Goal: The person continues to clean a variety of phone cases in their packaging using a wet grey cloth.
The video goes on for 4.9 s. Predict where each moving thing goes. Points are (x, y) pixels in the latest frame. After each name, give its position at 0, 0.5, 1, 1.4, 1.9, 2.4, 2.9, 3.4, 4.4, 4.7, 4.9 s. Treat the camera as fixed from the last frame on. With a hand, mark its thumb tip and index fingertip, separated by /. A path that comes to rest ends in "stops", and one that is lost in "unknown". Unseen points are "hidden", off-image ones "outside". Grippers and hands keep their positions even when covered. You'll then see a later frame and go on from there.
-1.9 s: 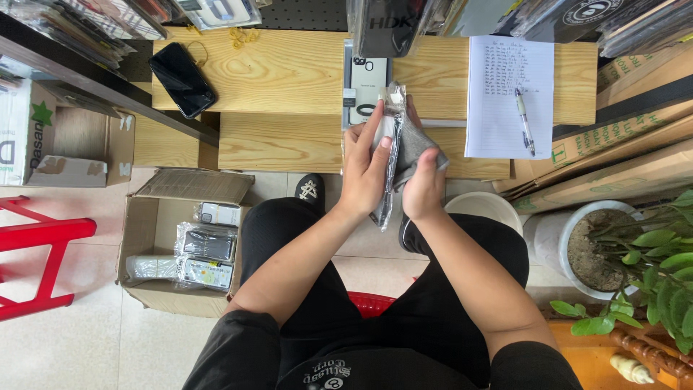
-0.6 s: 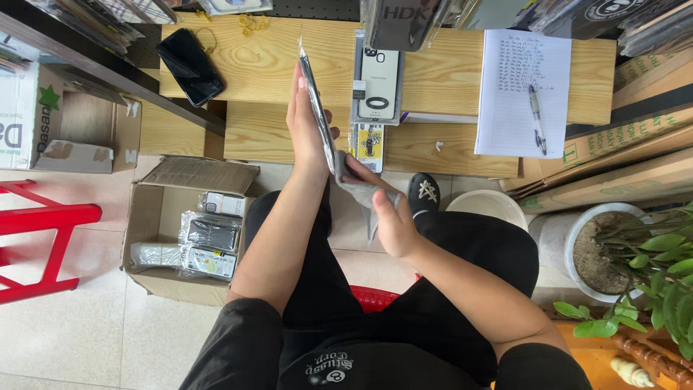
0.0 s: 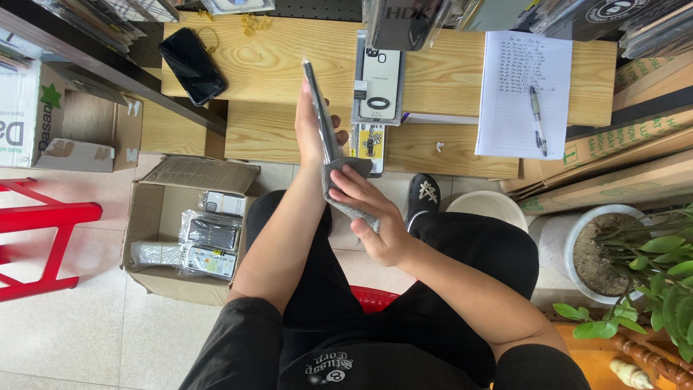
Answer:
dark phone case in clear plastic sleeve: (323, 128) (330, 132) (305, 119) (353, 125) (404, 159) (397, 161) (390, 162) (384, 181) (389, 177) (387, 168) (384, 178)
grey cloth: (349, 188) (351, 179) (374, 184) (360, 172) (433, 130) (407, 139) (438, 128) (411, 126) (436, 137) (441, 127) (406, 131)
left hand: (302, 87)/(321, 99) (309, 109)/(345, 115) (267, 100)/(310, 96) (321, 116)/(367, 98) (400, 161)/(422, 123) (403, 169)/(410, 150) (402, 157)/(416, 121) (398, 170)/(406, 141) (397, 171)/(412, 115) (396, 161)/(405, 106) (399, 165)/(408, 142)
right hand: (355, 226)/(331, 196) (335, 226)/(326, 187) (385, 186)/(375, 170) (341, 231)/(328, 185) (410, 183)/(412, 127) (386, 194)/(374, 143) (458, 116)/(450, 118) (401, 175)/(389, 128) (441, 126)/(436, 110) (447, 164)/(436, 114) (401, 180)/(392, 127)

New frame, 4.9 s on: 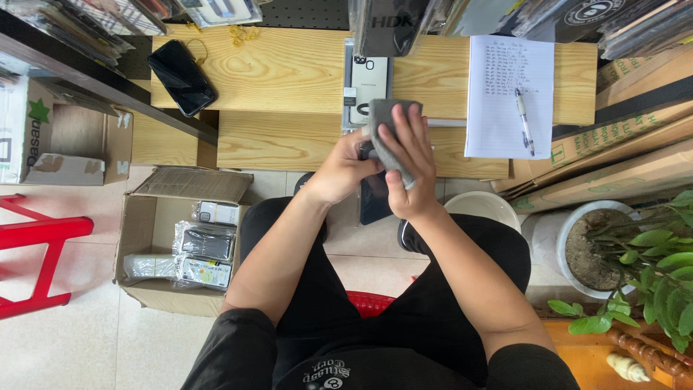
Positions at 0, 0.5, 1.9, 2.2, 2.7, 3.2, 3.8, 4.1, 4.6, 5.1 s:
dark phone case in clear plastic sleeve: (375, 182) (363, 194) (383, 172) (373, 187) (377, 163) (369, 147) (318, 100) (366, 102) (364, 112) (380, 118)
grey cloth: (394, 135) (388, 156) (446, 135) (394, 142) (394, 141) (378, 147) (392, 172) (413, 156) (426, 144) (451, 124)
left hand: (389, 168)/(397, 145) (399, 181)/(412, 146) (389, 162)/(393, 112) (394, 170)/(406, 144) (388, 132)/(390, 116) (358, 124)/(371, 98) (273, 89)/(272, 67) (334, 104)/(341, 87) (391, 134)/(389, 118) (395, 156)/(393, 139)
right hand: (392, 183)/(381, 131) (378, 210)/(353, 158) (459, 130)/(446, 110) (376, 188)/(366, 144) (401, 184)/(380, 140) (349, 192)/(343, 155) (414, 149)/(409, 176) (445, 123)/(424, 124) (428, 125)/(422, 107) (465, 119)/(466, 93)

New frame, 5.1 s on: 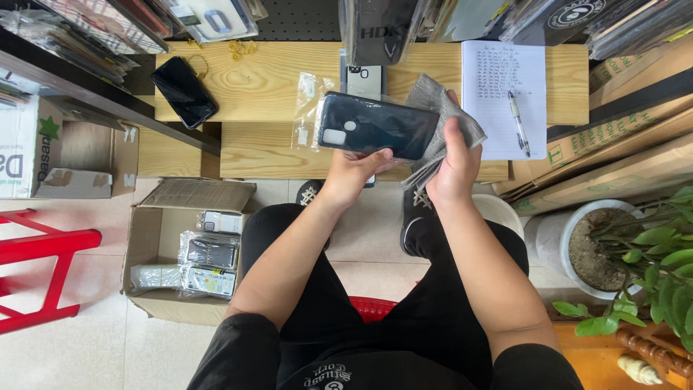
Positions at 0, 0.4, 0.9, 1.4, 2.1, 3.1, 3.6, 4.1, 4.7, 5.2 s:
dark phone case in clear plastic sleeve: (375, 125) (334, 128) (391, 152) (399, 160) (353, 121) (365, 126) (401, 147) (418, 177) (357, 120) (389, 154)
grey cloth: (442, 128) (364, 171) (402, 147) (450, 123) (385, 161) (367, 180) (405, 141) (445, 120) (361, 170) (411, 124)
left hand: (390, 161)/(388, 145) (313, 128)/(335, 102) (374, 159)/(407, 146) (391, 193)/(402, 163) (349, 151)/(351, 123) (348, 144)/(342, 98) (369, 147)/(404, 136) (413, 205)/(427, 153) (327, 130)/(330, 93) (380, 153)/(390, 126)
right hand: (454, 123)/(455, 98) (344, 207)/(344, 185) (372, 194)/(369, 146) (473, 107)/(465, 106) (382, 181)/(379, 137) (339, 230)/(333, 187) (370, 177)/(373, 134) (466, 125)/(468, 88) (338, 219)/(331, 173) (384, 161)/(393, 115)

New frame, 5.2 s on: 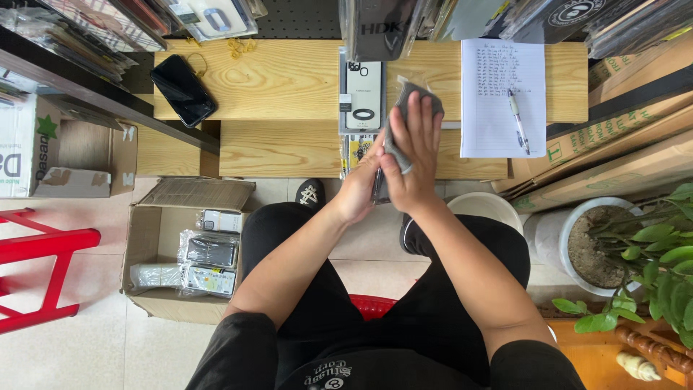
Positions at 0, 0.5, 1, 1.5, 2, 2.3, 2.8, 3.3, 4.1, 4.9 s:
dark phone case in clear plastic sleeve: (390, 152) (384, 144) (333, 129) (378, 150) (384, 175) (376, 177) (370, 175) (366, 168) (368, 186) (357, 163)
grey cloth: (412, 121) (435, 124) (347, 181) (387, 157) (413, 158) (396, 146) (385, 146) (398, 145) (382, 128) (406, 136)
left hand: (381, 151)/(391, 123) (376, 147)/(381, 109) (318, 119)/(326, 96) (369, 145)/(380, 105) (394, 167)/(401, 127) (386, 163)/(396, 140) (380, 169)/(395, 160) (370, 162)/(391, 141) (382, 167)/(388, 141) (359, 151)/(360, 100)
right hand: (385, 158)/(394, 112) (461, 127)/(452, 109) (346, 225)/(333, 182) (392, 190)/(381, 140) (429, 178)/(407, 127) (402, 171)/(387, 133) (375, 183)/(366, 140) (406, 140)/(399, 111) (378, 173)/(372, 133) (437, 122)/(420, 129)

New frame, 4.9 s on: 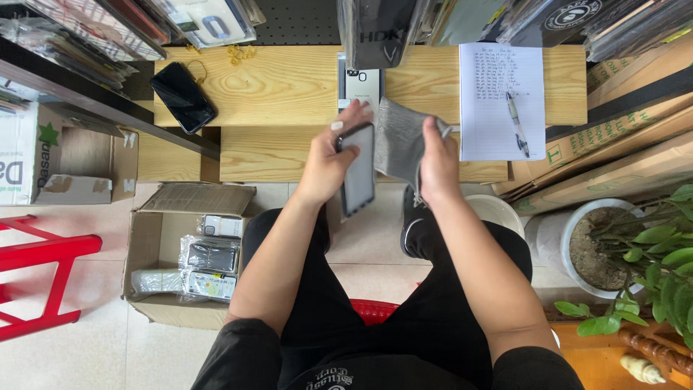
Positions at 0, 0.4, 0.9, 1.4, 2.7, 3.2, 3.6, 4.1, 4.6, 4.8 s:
dark phone case in clear plastic sleeve: (356, 168) (349, 167) (367, 198) (372, 184) (372, 199) (373, 206) (372, 195) (368, 171) (380, 184) (384, 190)
grey cloth: (405, 141) (411, 151) (380, 142) (412, 140) (385, 135) (382, 143) (393, 137) (416, 144) (401, 150) (412, 153)
left hand: (359, 156)/(359, 106) (349, 152)/(348, 105) (388, 171)/(395, 127) (375, 170)/(381, 118) (383, 178)/(392, 142) (395, 177)/(405, 145) (375, 174)/(377, 129) (367, 162)/(370, 113) (382, 179)/(391, 132) (385, 182)/(398, 132)
right hand: (436, 127)/(420, 134) (415, 140)/(418, 135) (359, 179)/(353, 144) (427, 130)/(411, 130) (381, 180)/(363, 145) (365, 187)/(355, 153) (393, 161)/(384, 137) (436, 146)/(419, 143) (401, 154)/(395, 135) (414, 136)/(404, 138)

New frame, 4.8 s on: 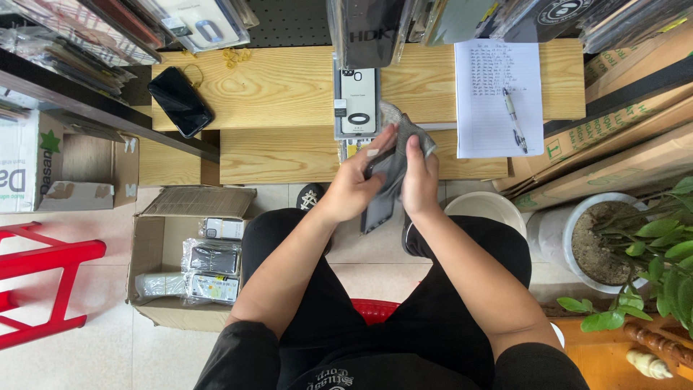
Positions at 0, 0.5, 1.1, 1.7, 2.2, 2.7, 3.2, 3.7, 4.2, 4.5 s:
dark phone case in clear plastic sleeve: (380, 190) (348, 155) (363, 172) (373, 191) (375, 186) (354, 161) (383, 187) (386, 180) (362, 166) (347, 142)
grey cloth: (407, 152) (414, 143) (395, 143) (385, 135) (412, 132) (367, 153) (395, 143) (408, 144) (422, 137) (404, 147)
left hand: (381, 182)/(392, 131) (337, 125)/(334, 104) (366, 138)/(365, 127) (388, 164)/(392, 144) (382, 161)/(384, 128) (332, 120)/(349, 94) (389, 160)/(392, 129) (408, 167)/(377, 125) (360, 145)/(330, 98) (331, 121)/(331, 115)
right hand: (408, 135)/(399, 137) (426, 143)/(427, 132) (396, 166)/(382, 130) (367, 167)/(359, 138) (411, 131)/(401, 118) (349, 192)/(343, 162) (398, 169)/(385, 131) (428, 141)/(400, 120) (457, 120)/(431, 111) (410, 134)/(403, 119)

